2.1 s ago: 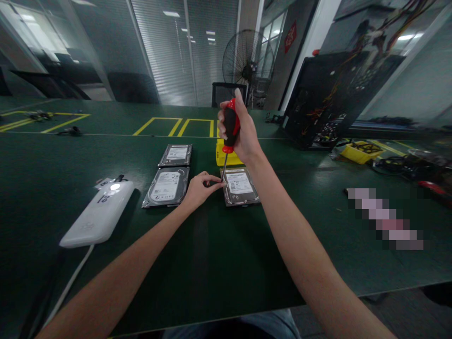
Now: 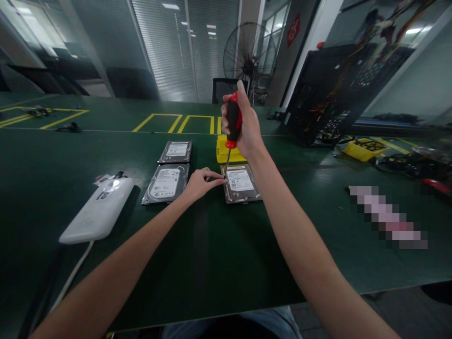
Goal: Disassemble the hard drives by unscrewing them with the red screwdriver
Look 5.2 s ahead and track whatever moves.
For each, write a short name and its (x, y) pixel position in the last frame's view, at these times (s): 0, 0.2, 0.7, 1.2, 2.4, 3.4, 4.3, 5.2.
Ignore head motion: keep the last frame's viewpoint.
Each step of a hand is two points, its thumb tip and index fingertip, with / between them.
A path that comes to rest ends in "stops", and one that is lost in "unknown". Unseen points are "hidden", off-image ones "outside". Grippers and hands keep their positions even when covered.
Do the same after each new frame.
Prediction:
red and black screwdriver: (233, 127) (231, 127) (234, 126) (231, 127) (228, 130) (226, 131) (224, 132) (229, 133)
right hand: (243, 86)/(222, 102) (240, 86)/(220, 101) (244, 82)/(224, 100) (238, 86)/(218, 96) (230, 90)/(214, 108) (226, 92)/(213, 108) (219, 93)/(209, 111) (215, 98)/(217, 105)

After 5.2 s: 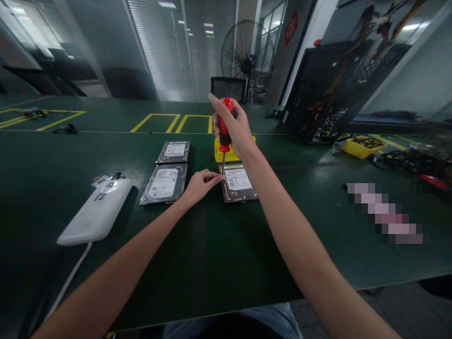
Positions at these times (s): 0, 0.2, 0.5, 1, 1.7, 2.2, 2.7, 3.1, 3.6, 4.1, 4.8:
red and black screwdriver: (225, 132) (225, 132) (229, 134) (227, 135) (216, 138) (225, 130) (218, 130) stops
left hand: (220, 178)/(221, 179) (215, 169)/(219, 179) stops
right hand: (210, 98)/(213, 104) (212, 95)/(216, 107) (230, 94)/(219, 116) (225, 104)/(218, 113) (208, 105)/(199, 114) (226, 94)/(212, 103) (222, 92)/(204, 103) (214, 99)/(214, 104) (216, 96)/(212, 106) (214, 96)/(209, 107) (210, 97)/(210, 103)

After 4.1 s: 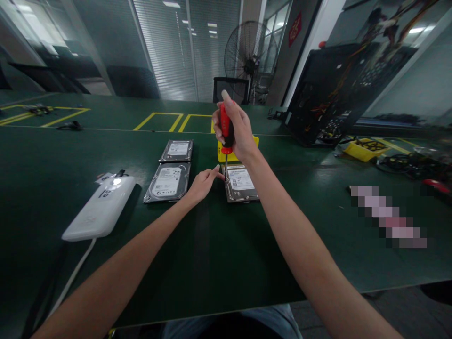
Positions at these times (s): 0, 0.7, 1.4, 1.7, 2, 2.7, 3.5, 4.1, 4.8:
right hand: (221, 96)/(216, 107) (217, 97)/(216, 103) (218, 93)/(215, 112) (213, 94)/(214, 113) (215, 95)/(217, 112) (206, 106)/(216, 109) (214, 97)/(213, 104) (223, 94)/(209, 114) (209, 107)/(212, 119)

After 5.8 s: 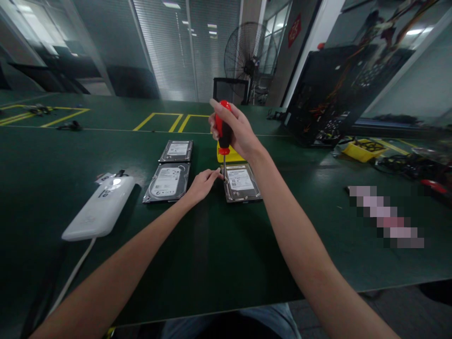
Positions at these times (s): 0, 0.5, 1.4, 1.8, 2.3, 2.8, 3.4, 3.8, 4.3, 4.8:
left hand: (218, 170)/(221, 180) (217, 170)/(221, 180) (217, 169)/(221, 181) (218, 172)/(222, 180) (227, 188)/(224, 180) (230, 199)/(225, 179) (226, 222)/(225, 212) (229, 222)/(236, 223) (223, 214)/(226, 213) (220, 206)/(220, 203)
right hand: (213, 103)/(211, 108) (226, 97)/(219, 112) (211, 103)/(210, 109) (207, 105)/(213, 106) (215, 106)/(219, 106) (224, 101)/(212, 105) (222, 105)/(216, 110) (222, 107)/(216, 110) (222, 110)/(224, 110) (226, 102)/(218, 108)

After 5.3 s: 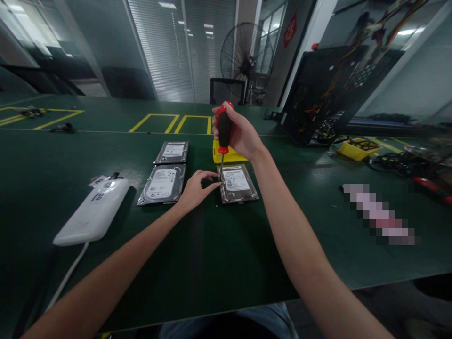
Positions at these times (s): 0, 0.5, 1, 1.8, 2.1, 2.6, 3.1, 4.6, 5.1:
red and black screwdriver: (225, 133) (224, 135) (222, 134) (221, 136) (220, 137) (220, 136) (264, 100) (292, 168) (297, 167)
left hand: (217, 183)/(216, 177) (218, 185)/(218, 181) (218, 187)/(218, 181) (218, 187)/(217, 181) (218, 186)/(218, 181) (217, 185)/(218, 181) (216, 186)/(218, 181) (216, 203)/(217, 203) (211, 199)/(213, 199)
right hand: (225, 104)/(211, 112) (212, 113)/(213, 118) (215, 109)/(206, 109) (218, 104)/(203, 111) (219, 105)/(204, 118) (216, 108)/(206, 118) (294, 45)/(275, 60) (302, 153)/(301, 152) (307, 152)/(307, 150)

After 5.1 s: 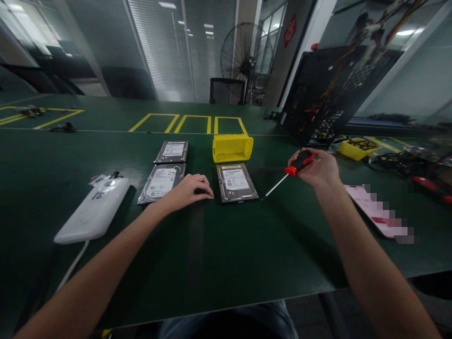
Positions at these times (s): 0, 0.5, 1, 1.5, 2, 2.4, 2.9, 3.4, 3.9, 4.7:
red and black screwdriver: (296, 167) (297, 166) (299, 164) (298, 165) (298, 166) (297, 167) (297, 167) (300, 166) (303, 165) (309, 130)
left hand: (210, 198)/(212, 198) (238, 180)/(239, 182) (247, 175)/(247, 177) (248, 177)/(247, 179) (248, 177)/(249, 178) (248, 177)/(249, 179) (248, 178)/(249, 179) (248, 190)/(249, 179) stops
right hand: (306, 151)/(305, 149) (306, 151)/(305, 148) (310, 151)/(309, 147) (308, 152)/(308, 148) (308, 152)/(306, 148) (307, 152)/(305, 149) (307, 152)/(305, 149) (309, 151)/(307, 149) (315, 150)/(314, 148) (325, 102)/(322, 104)

